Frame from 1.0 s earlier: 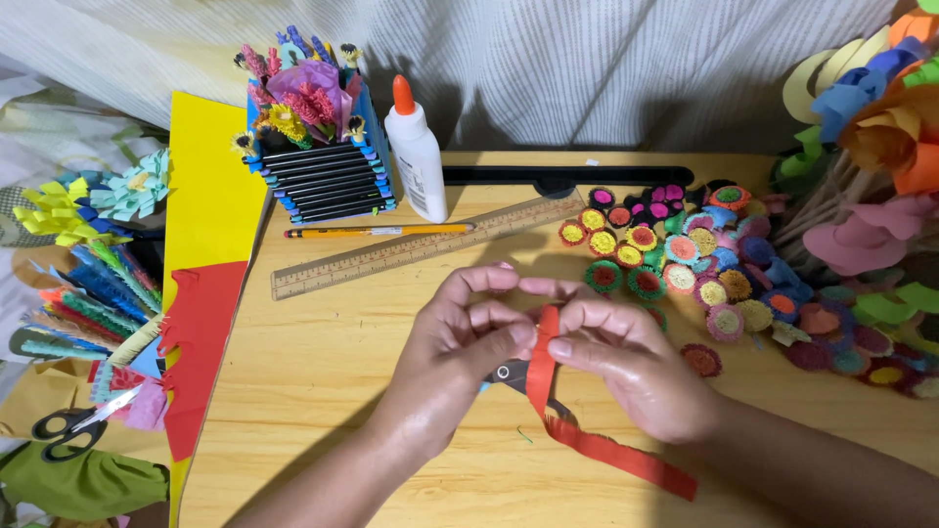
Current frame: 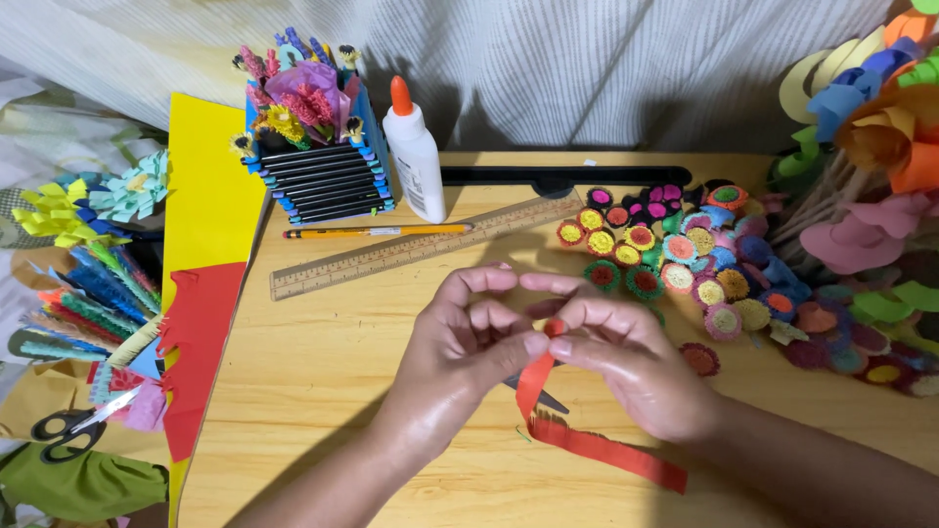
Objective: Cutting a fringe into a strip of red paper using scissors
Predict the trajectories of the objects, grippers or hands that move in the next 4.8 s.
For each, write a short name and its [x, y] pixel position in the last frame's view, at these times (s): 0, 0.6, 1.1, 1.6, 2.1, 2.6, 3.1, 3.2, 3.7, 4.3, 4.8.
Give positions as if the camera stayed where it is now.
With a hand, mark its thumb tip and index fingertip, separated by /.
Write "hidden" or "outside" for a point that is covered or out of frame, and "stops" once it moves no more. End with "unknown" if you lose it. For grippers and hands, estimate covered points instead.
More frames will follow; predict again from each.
red paper strip: [549, 427] [550, 429] [549, 432] [550, 432] [551, 431] [549, 434] [555, 425] [555, 420] [552, 422] [549, 415] [546, 388]
left hand: [538, 342]/[513, 284] [536, 339]/[515, 284] [536, 339]/[517, 284] [528, 328]/[514, 288] [522, 327]/[514, 287] [532, 337]/[516, 287] [524, 329]/[513, 285] [520, 327]/[514, 286] [527, 333]/[514, 285] [556, 379]/[550, 366] [555, 361]/[557, 343]
right hand: [555, 345]/[558, 353] [552, 346]/[550, 354] [548, 355]/[551, 359] [550, 351]/[556, 359] [552, 347]/[554, 356] [548, 355]/[551, 362] [559, 340]/[552, 347] [561, 336]/[555, 339] [555, 347]/[552, 353] [572, 328]/[559, 327] [563, 338]/[551, 327]

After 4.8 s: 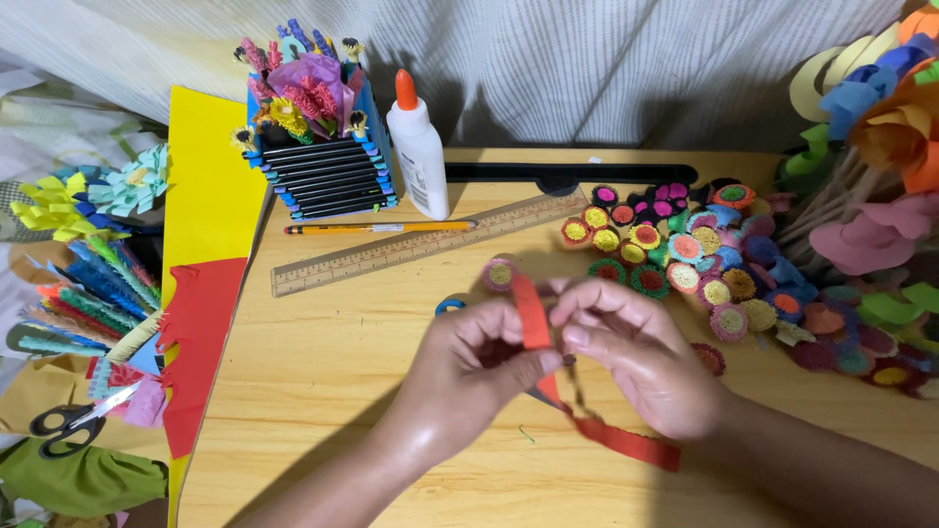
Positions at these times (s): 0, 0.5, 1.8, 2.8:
red paper strip: [552, 387] [536, 338] [512, 317] [503, 304]
left hand: [561, 360]/[563, 342] [514, 315]/[508, 281] [501, 309]/[495, 315] [483, 302]/[483, 304]
right hand: [569, 336]/[557, 324] [556, 356]/[549, 346] [573, 355]/[569, 314] [581, 341]/[577, 301]

